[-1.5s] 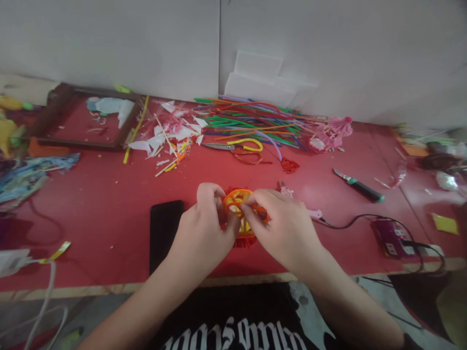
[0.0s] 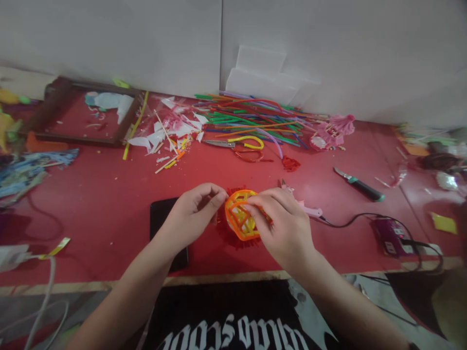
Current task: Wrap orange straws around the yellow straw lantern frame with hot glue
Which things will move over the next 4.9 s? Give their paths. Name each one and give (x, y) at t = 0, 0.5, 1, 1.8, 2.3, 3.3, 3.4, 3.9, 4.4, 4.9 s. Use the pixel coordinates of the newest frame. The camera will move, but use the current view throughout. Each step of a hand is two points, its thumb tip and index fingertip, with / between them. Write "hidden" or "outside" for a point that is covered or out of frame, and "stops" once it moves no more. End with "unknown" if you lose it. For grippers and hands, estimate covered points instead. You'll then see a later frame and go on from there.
yellow and orange straw lantern frame: (244, 215) (246, 220) (252, 225) (255, 227) (257, 229) (258, 230) (258, 230) (257, 230) stops
long orange straw: (256, 206) (256, 209) (260, 217) (265, 224) (270, 227) stops
left hand: (226, 195)/(225, 205) (231, 223)/(227, 217) (240, 234)/(230, 230) (237, 227)/(237, 216) (240, 232)/(241, 227) (240, 231)/(245, 230) (240, 231)/(245, 228) (241, 224)/(243, 226) (241, 227)/(241, 222) (242, 237)/(240, 210)
right hand: (252, 204)/(245, 206) (256, 211)/(245, 210) (256, 217)/(247, 221) (257, 216)/(251, 219) (261, 220)/(251, 220) (263, 223)/(255, 223) (263, 222)/(255, 223) (260, 219)/(253, 221) stops

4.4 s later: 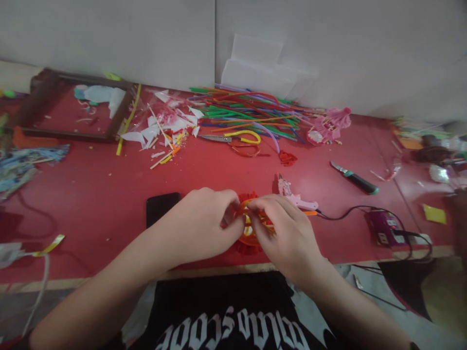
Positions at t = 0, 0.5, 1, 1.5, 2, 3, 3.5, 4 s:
left hand: (237, 220)/(237, 216) (238, 230)/(236, 204) (232, 211)/(227, 197) (218, 185)/(223, 188) (231, 216)/(234, 212) (233, 223)/(240, 206) (227, 232)/(237, 208) (232, 219)/(235, 204)

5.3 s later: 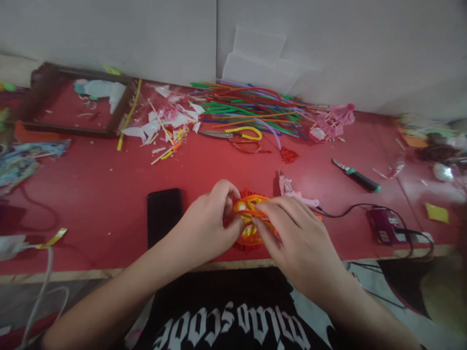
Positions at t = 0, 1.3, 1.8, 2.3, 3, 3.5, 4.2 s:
pink hot glue gun: (290, 192) (290, 192) (288, 194) (350, 198) (293, 222) stops
long orange straw: (270, 216) (279, 217) (274, 206) (274, 206) (276, 206) stops
right hand: (258, 217)/(254, 210) (286, 211)/(284, 214) (301, 207)/(293, 195) (330, 205)/(318, 195) (297, 230)/(294, 223) (295, 230)/(294, 225) (298, 229)/(297, 225)

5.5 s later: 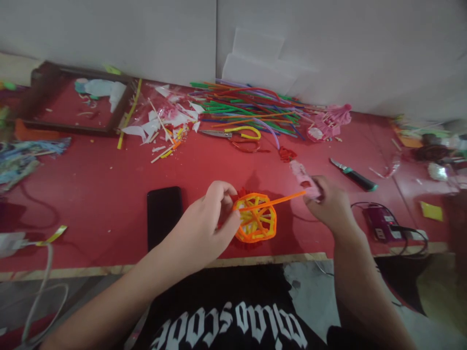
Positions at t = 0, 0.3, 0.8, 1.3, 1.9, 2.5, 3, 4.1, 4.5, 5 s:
pink hot glue gun: (306, 183) (293, 191) (292, 185) stops
left hand: (233, 211)/(233, 200) (222, 197)/(226, 196) (219, 181)/(220, 176) (216, 172)/(212, 170) (236, 178)/(225, 189) (235, 183)/(224, 193) (232, 190)/(226, 200) (241, 177)/(235, 181) (177, 136)/(168, 138) (236, 205)/(235, 203)
right hand: (309, 197)/(306, 185) (308, 197)/(300, 185) (289, 203)/(279, 191) (281, 200)/(273, 191) (255, 189)/(247, 186) (239, 187)/(234, 196) (241, 186)/(235, 197) (244, 186)/(230, 183) (266, 202)/(258, 189) (264, 209)/(258, 204)

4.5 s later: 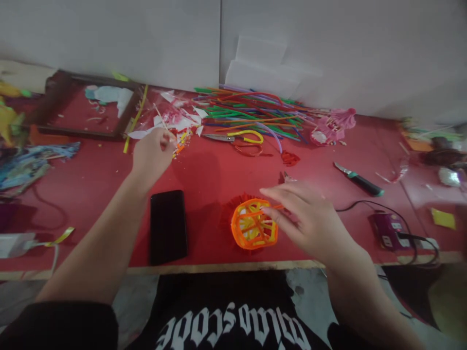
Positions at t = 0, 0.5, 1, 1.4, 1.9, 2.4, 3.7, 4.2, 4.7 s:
long orange straw: (274, 208) (269, 213) (266, 220) (264, 220) (264, 221) (264, 222) (267, 221) (270, 222) (267, 217)
left hand: (181, 141)/(172, 143) (237, 211)/(237, 208) (240, 224)/(233, 212) (242, 229)/(233, 215) (243, 231)/(234, 219) (244, 233)/(234, 222) (246, 237)/(234, 228) stops
right hand: (267, 208)/(260, 195) (265, 214)/(260, 210) (256, 212)/(255, 218) (253, 212)/(251, 216) (250, 213)/(250, 218) (251, 213)/(247, 217) (256, 212)/(253, 218) (258, 216)/(256, 224) (253, 212)/(252, 218)

